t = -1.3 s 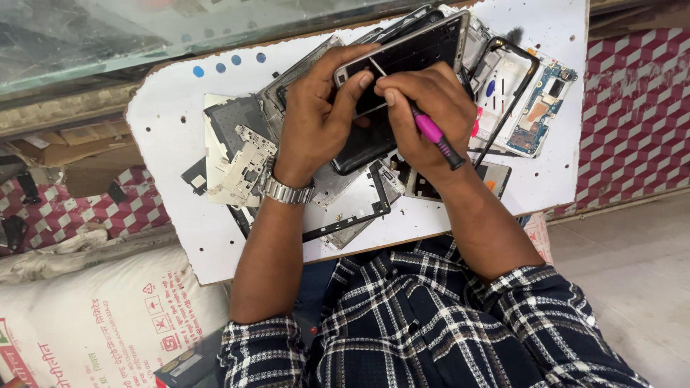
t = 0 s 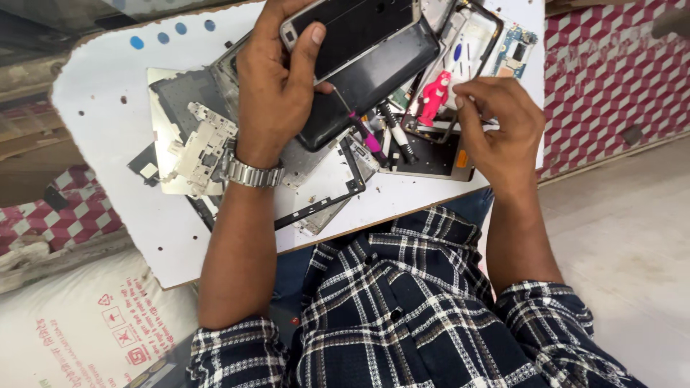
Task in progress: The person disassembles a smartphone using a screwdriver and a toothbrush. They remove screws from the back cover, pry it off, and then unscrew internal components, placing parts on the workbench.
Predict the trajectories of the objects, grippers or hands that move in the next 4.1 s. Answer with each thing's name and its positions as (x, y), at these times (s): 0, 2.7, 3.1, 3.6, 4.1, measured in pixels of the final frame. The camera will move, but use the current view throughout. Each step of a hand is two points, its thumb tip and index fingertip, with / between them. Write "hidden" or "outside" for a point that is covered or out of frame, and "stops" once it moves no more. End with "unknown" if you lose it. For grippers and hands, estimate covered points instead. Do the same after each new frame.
silver smartphone chassis with one black face: (351, 29) (335, 10) (335, 13) (333, 11) (328, 11)
blue toothbrush with pink figure handle: (443, 82) outside outside outside outside
left hand: (318, 28)/(314, 0) (318, 32)/outside (315, 33)/outside (315, 33)/outside (310, 31)/outside
right hand: (457, 94)/(459, 84) outside outside outside outside

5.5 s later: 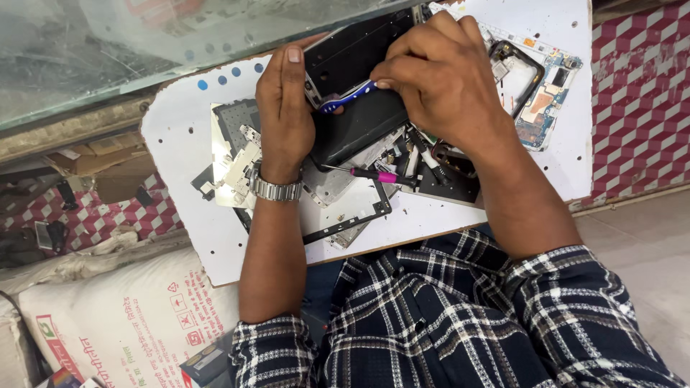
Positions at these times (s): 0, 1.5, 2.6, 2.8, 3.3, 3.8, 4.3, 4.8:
blue toothbrush with pink figure handle: (377, 84) (364, 64) (420, 31) (384, 38) (375, 48) (376, 46) (365, 79) (361, 68)
left hand: (291, 50)/(328, 40) (252, 70)/(324, 39) (325, 73)/(314, 34) (325, 72)/(314, 36) (330, 75)/(304, 30) (328, 75)/(306, 29) (321, 95)/(314, 28) (294, 64)/(316, 29)
right hand: (390, 78)/(386, 84) (376, 57)/(372, 61) (417, 26)/(415, 23) (401, 39)/(393, 40) (403, 44)/(378, 48) (406, 44)/(375, 46) (388, 68)/(377, 70) (384, 61)/(367, 64)

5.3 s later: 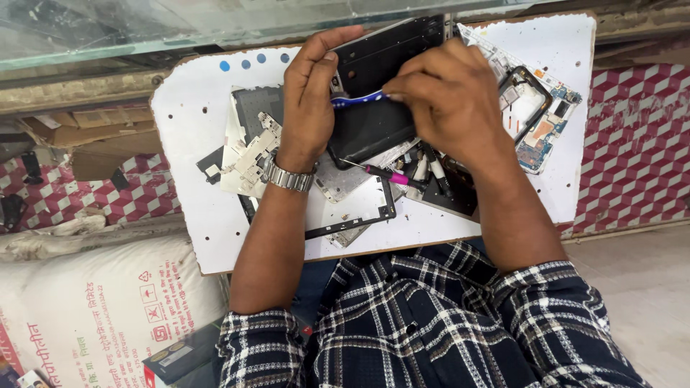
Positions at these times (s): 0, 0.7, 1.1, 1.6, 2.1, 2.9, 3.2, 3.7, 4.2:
silver smartphone chassis with one black face: (392, 56) (392, 55) (390, 59) (390, 62) (390, 59) (386, 53) (374, 65) (236, 79) (235, 155)
blue toothbrush with pink figure handle: (386, 95) (391, 94) (386, 100) (422, 56) (395, 75) (434, 78) (465, 48) (481, 43) (456, 66)
left hand: (329, 54)/(355, 30) (328, 50)/(354, 29) (328, 52)/(353, 28) (332, 51)/(355, 29) (331, 45)/(352, 25) (323, 53)/(339, 27) (316, 60)/(331, 32) (191, 114)/(178, 72) (196, 123)/(191, 106)
right hand: (404, 87)/(394, 95) (416, 81)/(402, 90) (401, 88)/(399, 95) (445, 50)/(431, 59) (411, 71)/(407, 71) (457, 73)/(448, 80) (495, 57)/(490, 50) (504, 53)/(503, 50) (469, 65)/(458, 55)

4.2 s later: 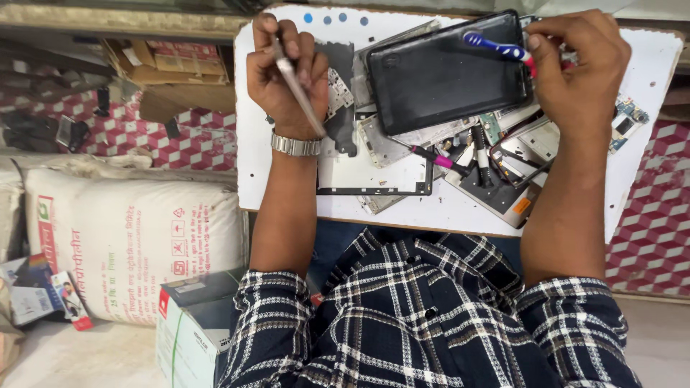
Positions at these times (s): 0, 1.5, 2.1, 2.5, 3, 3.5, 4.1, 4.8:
silver smartphone chassis with one black face: (295, 86) (278, 76) (455, 68) (434, 62) (454, 61) (453, 24) (448, 37) (447, 32)
pink and black screwdriver: (437, 158) (436, 180) (530, 52) (520, 56) (527, 48) (549, 19) (525, 101) (456, 94)
blue toothbrush with pink figure handle: (522, 54) (557, 15) stops
left hand: (270, 46)/(271, 26) (300, 111)/(300, 66) (422, 73)/(419, 17) (438, 96)/(432, 47) (438, 113)/(441, 55) (416, 61)/(411, 30) (410, 47)/(394, 21) (412, 49)/(399, 15)
right hand: (540, 44)/(533, 29) (408, 164)/(415, 158) (511, 20)/(506, 17) (489, 27)/outside (510, 19)/(516, 1) (536, 12)/outside (545, 56)/(521, 33) (430, 78)/(444, 44)

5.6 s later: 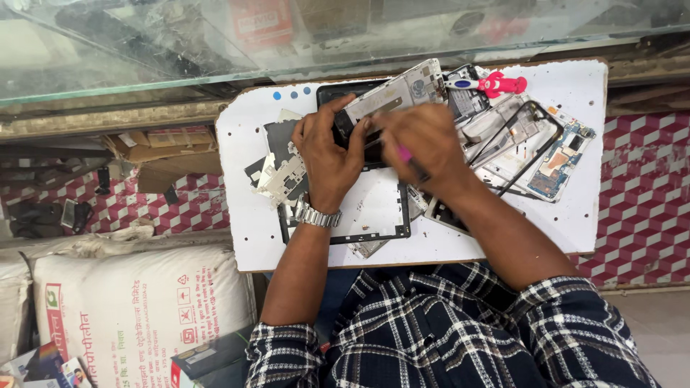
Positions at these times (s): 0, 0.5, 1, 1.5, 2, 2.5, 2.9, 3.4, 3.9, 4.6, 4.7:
pink and black screwdriver: (404, 154) (430, 135) (428, 135) (443, 129) (469, 119) (461, 132) (480, 120) (501, 112) (440, 126) (435, 134) (431, 137)
right hand: (388, 136)/(380, 122) (412, 117)/(406, 98) (409, 116)/(403, 100) (427, 108)/(422, 100) (443, 105)/(433, 100) (442, 119)/(434, 116) (459, 101)/(445, 102) (467, 94)/(451, 98) (410, 117)/(425, 95) (414, 117)/(426, 110) (412, 119)/(423, 112)

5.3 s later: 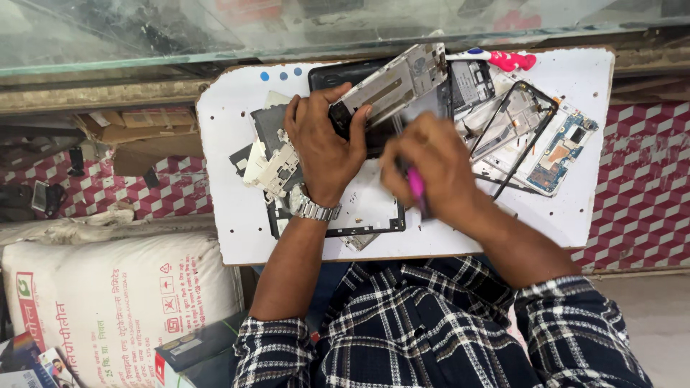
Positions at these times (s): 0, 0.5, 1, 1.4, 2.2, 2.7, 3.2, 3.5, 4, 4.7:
pink and black screwdriver: (415, 182) (468, 133) (462, 115) (449, 142) (414, 142) (388, 161) (398, 152) (440, 124) (440, 131) (441, 132)
left hand: (367, 107)/(346, 90) (370, 109)/(349, 84) (370, 110)/(349, 88) (371, 110)/(350, 85) (377, 120)/(353, 82) (372, 120)/(352, 81) (368, 115)/(351, 79) (376, 117)/(353, 79) (366, 111)/(342, 81) (361, 112)/(340, 77)
right hand: (382, 170)/(384, 155) (426, 120)/(439, 114) (420, 95)/(446, 89) (409, 124)/(422, 98) (386, 116)/(390, 101) (364, 133)/(363, 122) (370, 131)/(373, 123) (416, 93)/(416, 83) (422, 110)/(423, 108) (419, 111)/(414, 109)

